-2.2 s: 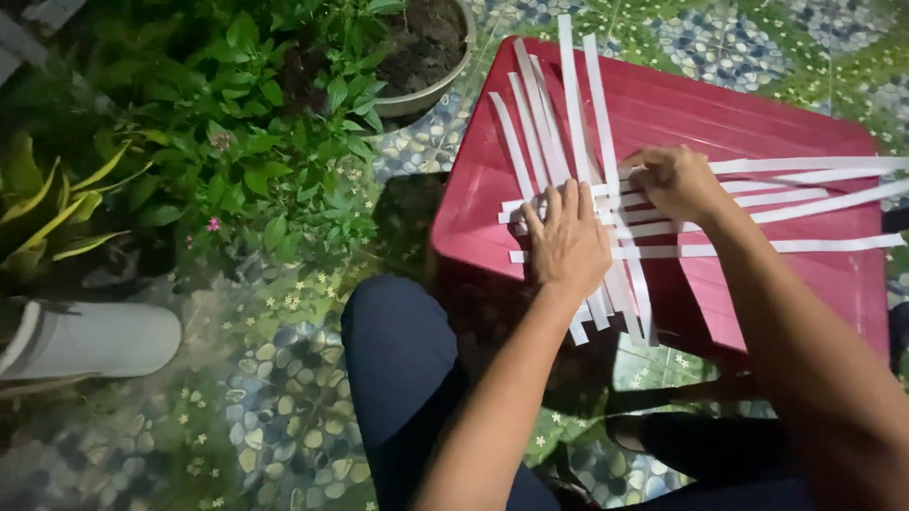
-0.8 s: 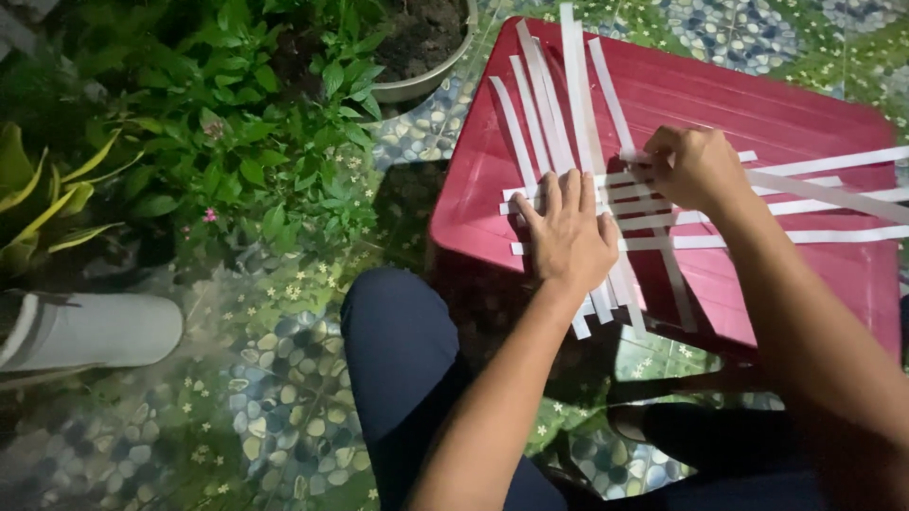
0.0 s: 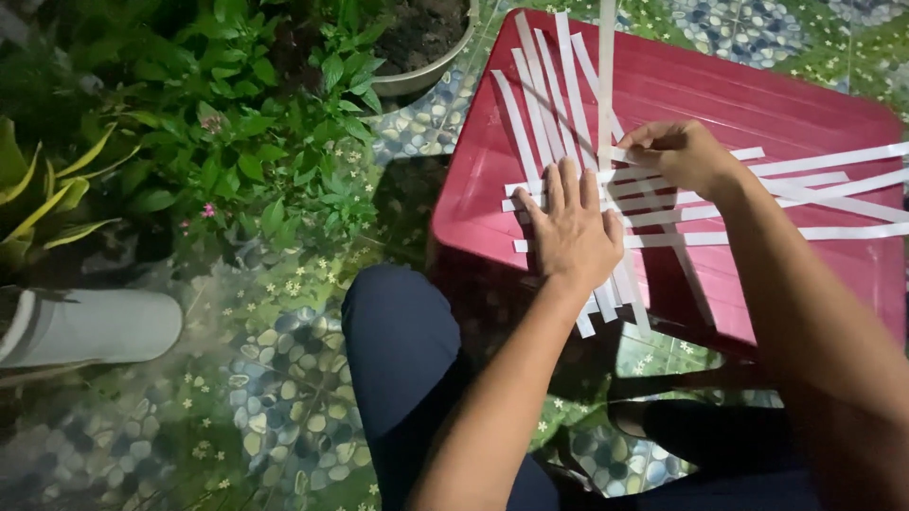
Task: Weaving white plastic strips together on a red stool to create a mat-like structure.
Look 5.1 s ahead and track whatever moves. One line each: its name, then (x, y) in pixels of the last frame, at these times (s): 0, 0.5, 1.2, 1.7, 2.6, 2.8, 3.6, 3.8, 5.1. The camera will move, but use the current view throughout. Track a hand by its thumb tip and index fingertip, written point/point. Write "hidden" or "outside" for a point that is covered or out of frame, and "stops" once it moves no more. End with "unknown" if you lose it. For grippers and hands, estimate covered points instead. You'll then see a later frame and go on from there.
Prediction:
white plastic strip: (646, 182) (646, 182) (646, 182) (645, 182) (618, 182) stops
white plastic strip: (760, 183) (745, 145) (749, 163) (750, 165) (750, 165) (750, 165) (740, 163) (739, 162) (723, 155)
left hand: (610, 215)/(589, 173) (610, 217)/(588, 174) (616, 210)/(590, 162) (614, 211)/(589, 162) (611, 216)/(607, 176) (620, 213)/(616, 172) (614, 214)/(609, 173) stops
right hand: (625, 160)/(616, 146) (620, 155)/(609, 145) (673, 161)/(664, 146) (684, 252)/(676, 241) (643, 274)/(646, 254) (675, 224)/(673, 214) (663, 151)/(659, 143) (674, 158)/(666, 145) (647, 138)/(642, 147)

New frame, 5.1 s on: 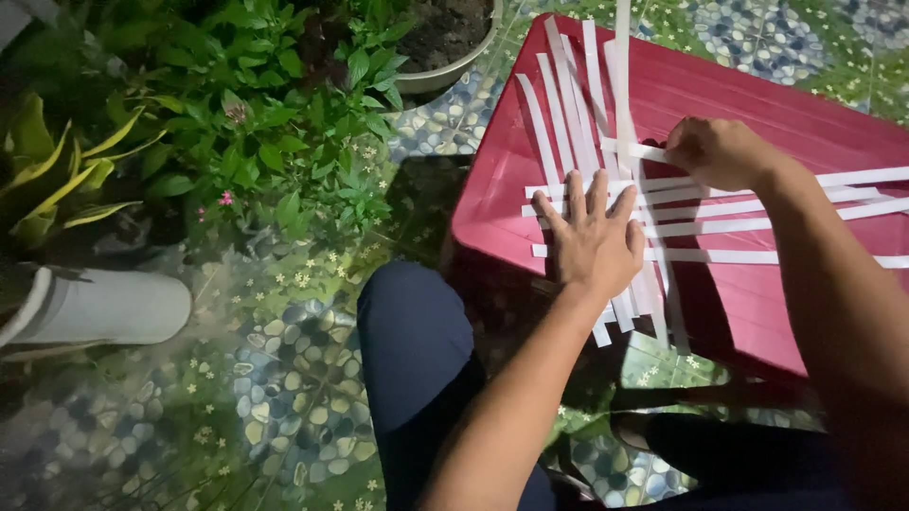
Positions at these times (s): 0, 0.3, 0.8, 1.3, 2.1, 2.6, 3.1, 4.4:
white plastic strip: (753, 170) (743, 156) (743, 133) (738, 156) (725, 159) (711, 165) (705, 156) (702, 162)
left hand: (637, 223)/(634, 184) (638, 224)/(634, 182) (636, 224)/(633, 185) (636, 222)/(618, 167) (631, 218)/(587, 169) (630, 218)/(584, 170) (633, 217)/(584, 169) (585, 238)/(598, 221)
right hand: (675, 149)/(669, 157) (668, 143)/(660, 141) (673, 131)/(660, 130) (655, 149)/(642, 147) (646, 155)/(634, 149) (643, 159)/(642, 143) (657, 160)/(645, 149) (589, 158)/(562, 152)

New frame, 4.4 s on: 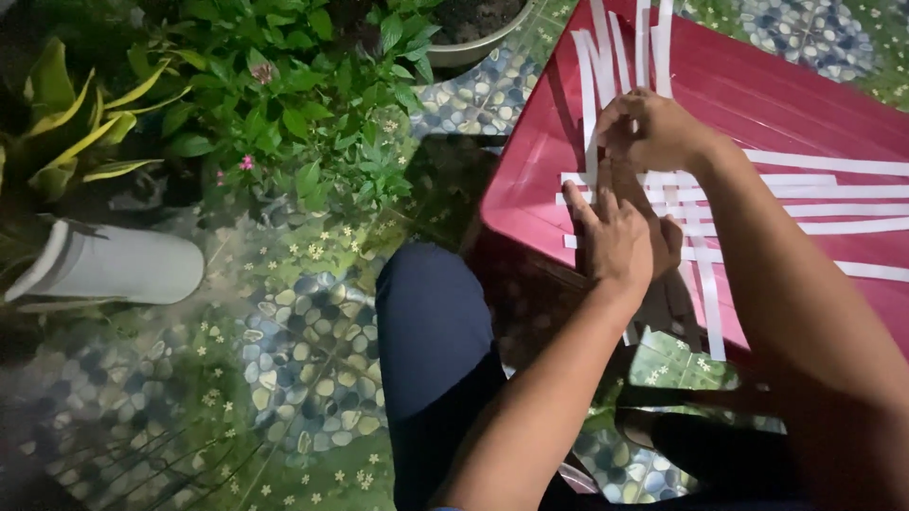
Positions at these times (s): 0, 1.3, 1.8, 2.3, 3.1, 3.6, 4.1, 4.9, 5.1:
white plastic strip: (753, 158) (713, 121) (718, 125) (721, 125) (728, 155) (722, 159) (726, 162) (734, 159) (731, 152)
left hand: (611, 230)/(626, 214) (662, 219)/(622, 186) (638, 225)/(629, 203) (664, 218)/(626, 163) (663, 222)/(621, 158) (666, 230)/(621, 159) (668, 230)/(623, 160) (655, 213)/(629, 159) (652, 204)/(627, 159)
right hand: (628, 146)/(599, 137) (585, 164)/(582, 153) (609, 140)/(613, 126) (673, 137)/(662, 129) (664, 163)/(649, 144) (650, 152)/(640, 154) (654, 151)/(638, 161) (669, 157)/(650, 156) (661, 182)/(657, 157)

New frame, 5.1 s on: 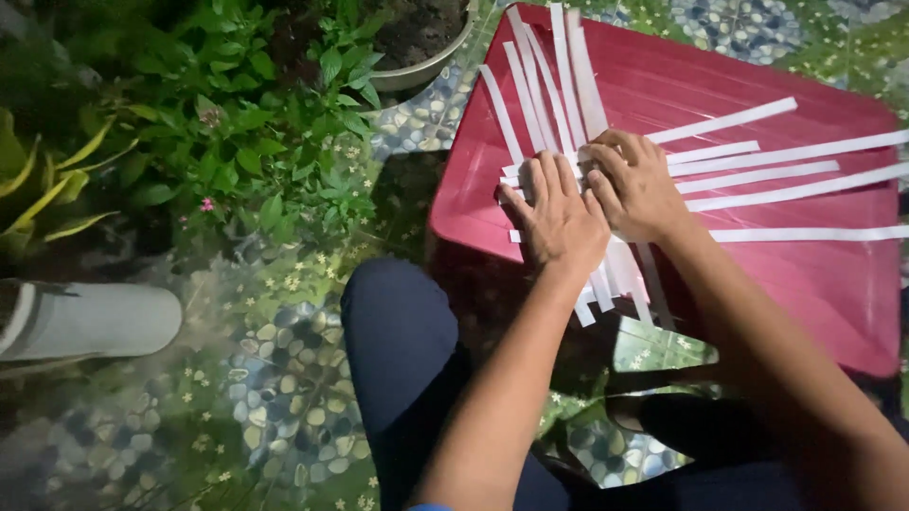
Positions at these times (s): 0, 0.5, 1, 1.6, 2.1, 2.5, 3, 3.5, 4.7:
left hand: (591, 196)/(563, 156) (590, 198)/(561, 157) (582, 192)/(558, 156) (596, 186)/(556, 151) (578, 166)/(552, 144) (516, 145)/(485, 119) (516, 186)/(497, 153) (524, 185)/(499, 145) (524, 186)/(502, 146)
right hand: (594, 175)/(588, 151) (594, 160)/(589, 151) (591, 180)/(603, 142) (602, 167)/(605, 146) (603, 167)/(607, 145) (607, 168)/(608, 148) (602, 168)/(604, 147) (718, 196)/(725, 164) (823, 182)/(819, 184)

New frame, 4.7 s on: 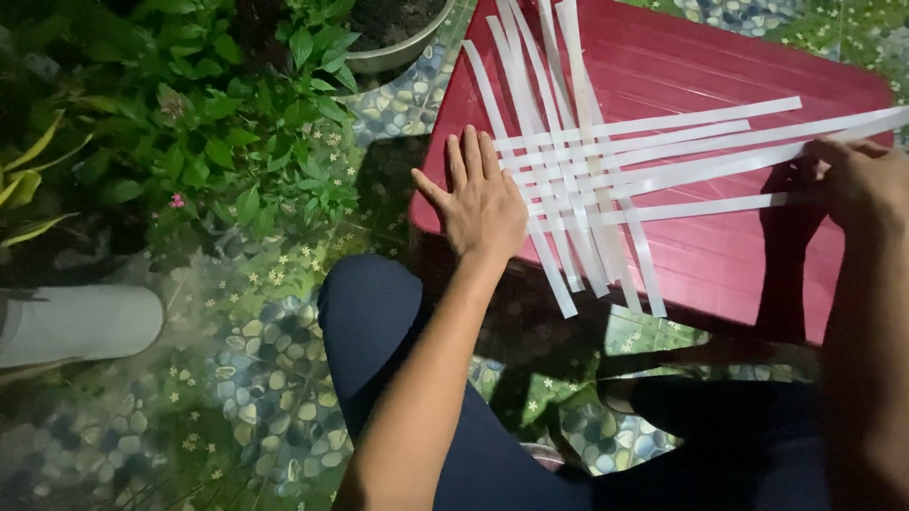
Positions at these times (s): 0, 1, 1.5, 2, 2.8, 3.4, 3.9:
left hand: (507, 174)/(483, 132) (504, 175)/(481, 134) (505, 174)/(482, 131) (502, 174)/(482, 131) (482, 188)/(507, 119) (482, 224)/(527, 166) (478, 218)/(521, 162)
right hand: (815, 158)/(811, 160) (715, 170)/(710, 186) (673, 185)/(675, 193) (665, 188)/(664, 191) (662, 187)/(670, 192) (672, 182)/(682, 207) (534, 217)/(527, 202)

